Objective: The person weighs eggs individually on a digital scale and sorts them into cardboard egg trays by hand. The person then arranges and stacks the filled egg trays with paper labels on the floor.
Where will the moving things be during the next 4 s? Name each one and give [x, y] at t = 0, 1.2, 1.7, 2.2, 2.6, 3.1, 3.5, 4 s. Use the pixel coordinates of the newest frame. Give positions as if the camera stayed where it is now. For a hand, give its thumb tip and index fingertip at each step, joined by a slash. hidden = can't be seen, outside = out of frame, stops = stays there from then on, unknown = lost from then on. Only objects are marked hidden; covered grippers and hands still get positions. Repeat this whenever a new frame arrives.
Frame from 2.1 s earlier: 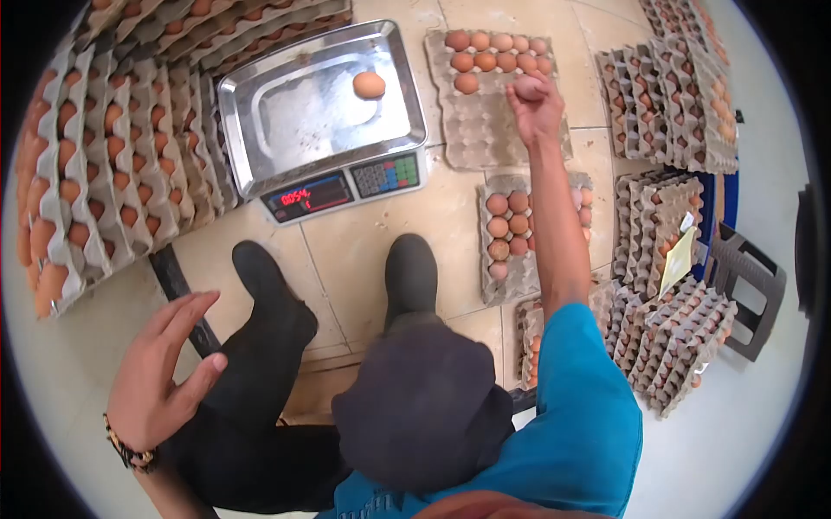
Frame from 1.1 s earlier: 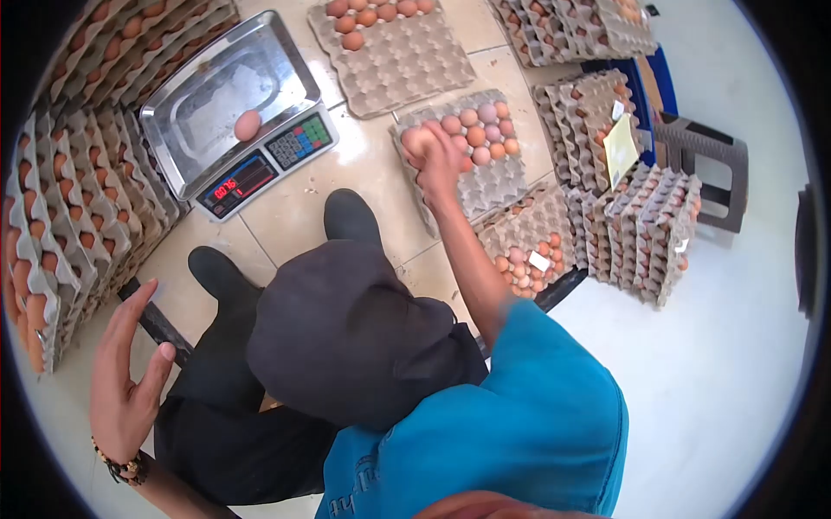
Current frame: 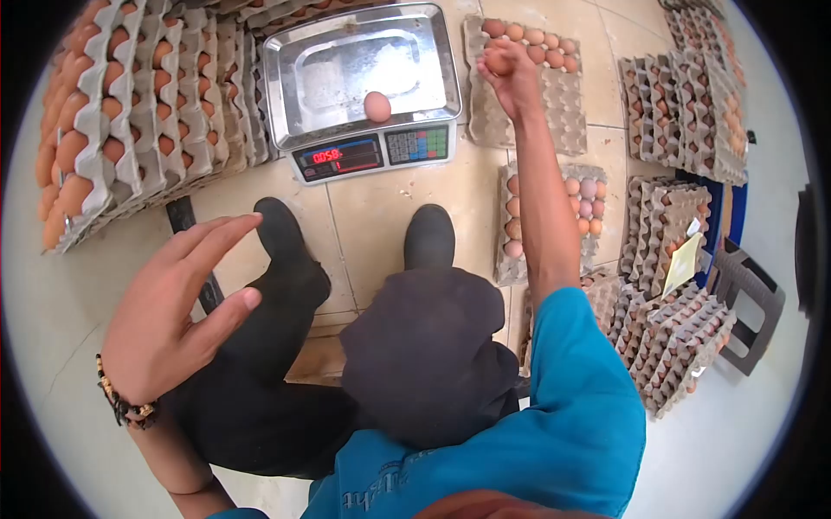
pinkish brown egg: [377, 106] [557, 267] hidden hidden hidden hidden hidden hidden
brown egg: [499, 61] [397, 54] [397, 54] [397, 54] [397, 54] [499, 164] [559, 252] hidden
orange-brown egg: [497, 49] [497, 49] [497, 49] [520, 73] [493, 75] [452, 81] [413, 88] [413, 88]
left hand: [247, 298]/[248, 221] [271, 310]/[279, 232] [251, 296]/[255, 217] [253, 307]/[255, 222] [234, 308]/[233, 225] [250, 317]/[254, 229] [274, 319]/[285, 239] [264, 303]/[275, 220]
right hand: [495, 46]/[488, 45] [548, 254]/[557, 252] [508, 70]/[519, 69] [527, 59]/[515, 56] [386, 107]/[393, 85] [397, 52]/[405, 49] [558, 247]/[566, 242] [532, 84]/[545, 82]

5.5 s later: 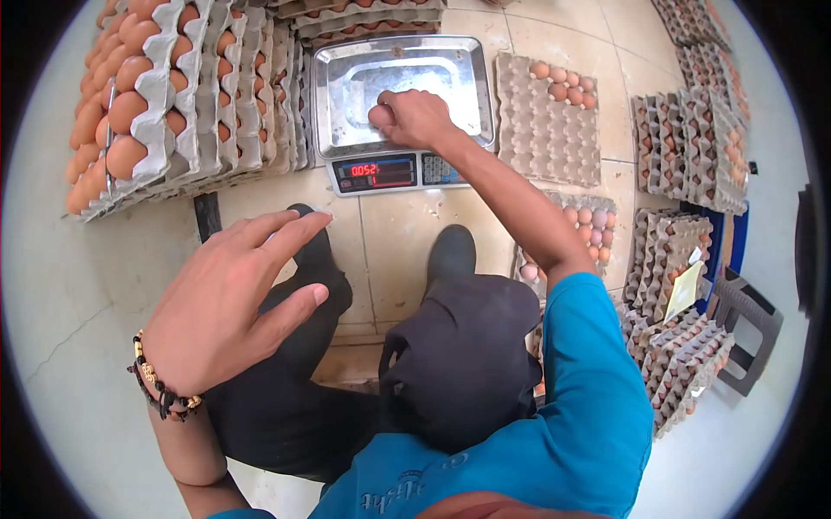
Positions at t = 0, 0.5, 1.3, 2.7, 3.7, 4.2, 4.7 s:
orange-brown egg: hidden [442, 113] hidden [598, 277] stops
reddish brown egg: [380, 117] [400, 106] [400, 106] [607, 282] hidden hidden hidden
light tan egg: [540, 70] [540, 70] [540, 70] [540, 70] [540, 70] [506, 77] [452, 91]
left hand: [304, 296]/[318, 218] [312, 301]/[325, 224] [324, 294]/[335, 218] [306, 295]/[311, 226] [301, 282]/[307, 210] [281, 289]/[289, 212] [284, 300]/[288, 228]
right hand: [388, 124]/[388, 112] [435, 120]/[447, 106] [581, 200]/[578, 200] [604, 276]/[610, 276] [559, 73]/[556, 68] [545, 70]/[546, 76] [455, 97]/[463, 83]

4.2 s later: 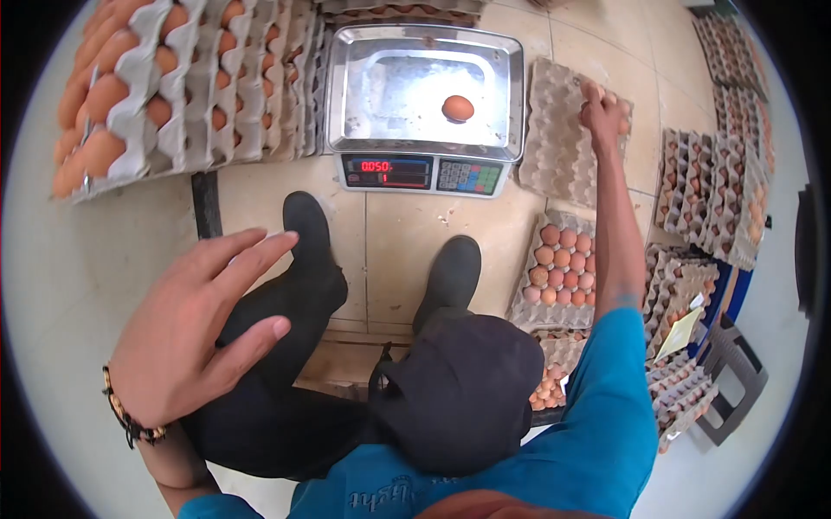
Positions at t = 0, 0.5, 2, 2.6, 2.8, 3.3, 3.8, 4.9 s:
light tan egg: [546, 88] [487, 97] [560, 211] [586, 296] [590, 309] [594, 331] [611, 330] [611, 330]
brown egg: hidden hidden [553, 326] [491, 185] [460, 132] stops
left hand: [269, 332]/[282, 242] [272, 345]/[279, 265] [320, 338]/[339, 260] [280, 330]/[290, 257] [298, 337]/[314, 260] [335, 330]/[366, 259] [344, 326]/[367, 254] [310, 329]/[326, 253]
right hand: [586, 88]/[585, 93] [487, 103]/[499, 88] [571, 324]/[565, 317] [448, 111]/[466, 97] [482, 91]/[492, 86] [581, 308]/[592, 313] [620, 241]/[629, 238] [472, 93]/[476, 73]

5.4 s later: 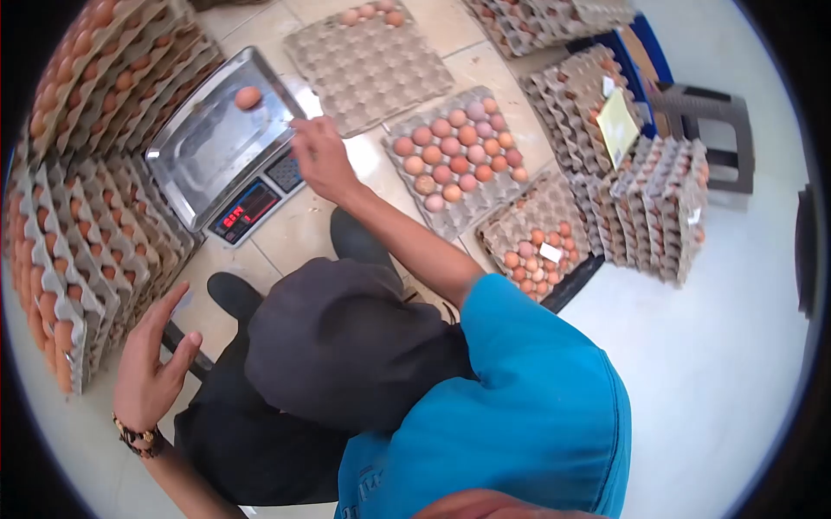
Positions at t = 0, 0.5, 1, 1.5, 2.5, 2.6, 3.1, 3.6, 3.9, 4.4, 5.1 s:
brown egg: [399, 158] [509, 180] hidden hidden hidden hidden hidden hidden hidden hidden [507, 183]
brown egg: [247, 97] [247, 97] [247, 97] [247, 97] [224, 99] [227, 97] [298, 117] [406, 157] [479, 192] stops
brown egg: [393, 18] [393, 18] [390, 16] hidden hidden hidden hidden [452, 176] [374, 158] [240, 141] [240, 141]
pale egg: [348, 17] [348, 17] [348, 17] [338, 20] [205, 144] [205, 144] [205, 144] [205, 144] [205, 144] [347, 167] [481, 202]
left hand: [192, 340]/[181, 288] [192, 341]/[181, 287] [181, 334]/[170, 288] [179, 337]/[165, 283] [186, 358]/[166, 309] [183, 358]/[164, 306] [189, 353]/[179, 303] [181, 344]/[167, 295] [173, 350]/[157, 306] [171, 361]/[153, 315] [198, 340]/[187, 286]
right hand: [300, 143]/[300, 128] [506, 172]/[516, 168] [389, 19]/[402, 15] [335, 22]/[354, 10] [216, 112]/[245, 95] [214, 105]/[239, 85] [454, 184]/[451, 187] [448, 159]/[441, 161] [246, 146]/[244, 131] [179, 174]/[173, 160] [478, 204]/[487, 192]

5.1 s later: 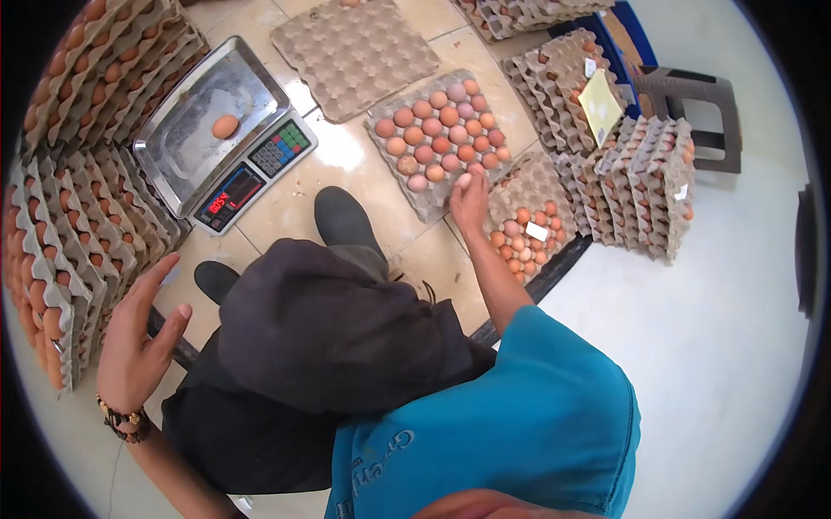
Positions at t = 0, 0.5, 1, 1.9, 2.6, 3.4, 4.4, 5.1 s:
brown egg: [225, 126] [225, 126] [225, 126] [304, 142] [443, 189] stops
light tan egg: outside outside [315, 27] [218, 82] [218, 82] [218, 82] [446, 218] [427, 199]
pinkish egg: outside outside outside outside outside [203, 133] [213, 137] [213, 137]
small white paper label: hidden hidden hidden hidden hidden hidden [164, 300] [149, 316]
left hand: [179, 312]/[169, 259] [166, 314]/[157, 270] [162, 325]/[147, 273] [165, 341]/[148, 290] [166, 318]/[154, 276] [165, 315]/[149, 260] [173, 332]/[157, 278] [165, 323]/[152, 282]
right hand: [461, 183]/[470, 170] [341, 8]/[357, 2] [307, 12]/[300, 18] [303, 151]/[311, 132] [373, 28]/[386, 19] [217, 140]/[206, 131] [436, 218]/[438, 208] [330, 184]/[331, 172]

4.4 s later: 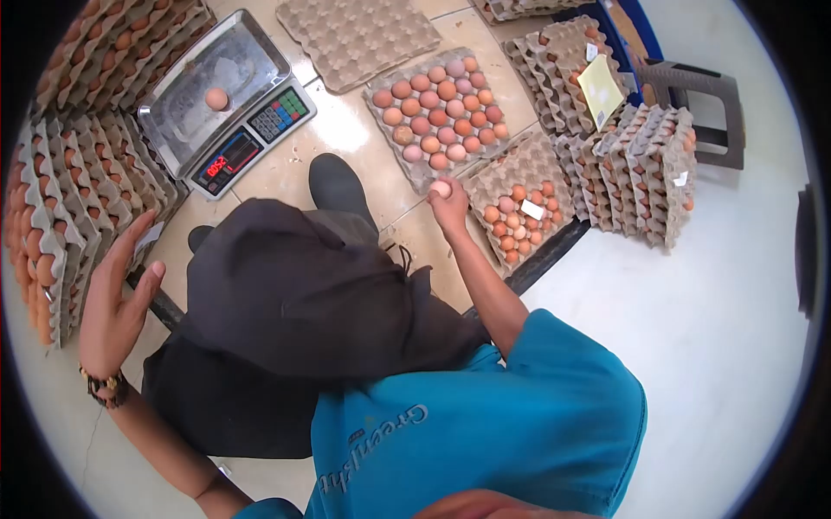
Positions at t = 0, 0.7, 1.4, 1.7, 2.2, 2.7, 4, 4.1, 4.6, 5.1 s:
light tan egg: [440, 189] [422, 170] [422, 170] [422, 170] [422, 170] [422, 170] hidden hidden hidden hidden
pinkish egg: [216, 99] [216, 99] [309, 156] [411, 156] hidden hidden [463, 141] [457, 129] [448, 158] [448, 158]
cardboard egg tray: [358, 29] [358, 29] [358, 29] [358, 29] [356, 22] [440, 38] [447, 119] stops
small white paper label: [149, 236] [135, 259] [146, 255] [151, 253] [161, 230] [161, 231] [151, 237] [150, 237] [200, 201] [228, 228]
left hand: [154, 267]/[146, 216] [149, 264]/[142, 226] [142, 269]/[136, 231] [157, 266]/[155, 230] [169, 244]/[168, 206] [169, 243]/[168, 203] [157, 252]/[155, 210] [156, 250]/[155, 210] [170, 235]/[177, 143] [187, 210]/[209, 156]
right hand: [430, 188]/[432, 179] [324, 146]/[326, 135] [304, 141]/[304, 143] [405, 146]/[405, 151] [356, 62]/[367, 70] [456, 100]/[463, 98] [455, 135]/[462, 129] [448, 130]/[457, 118] [364, 177]/[361, 176] [251, 233]/[257, 224]

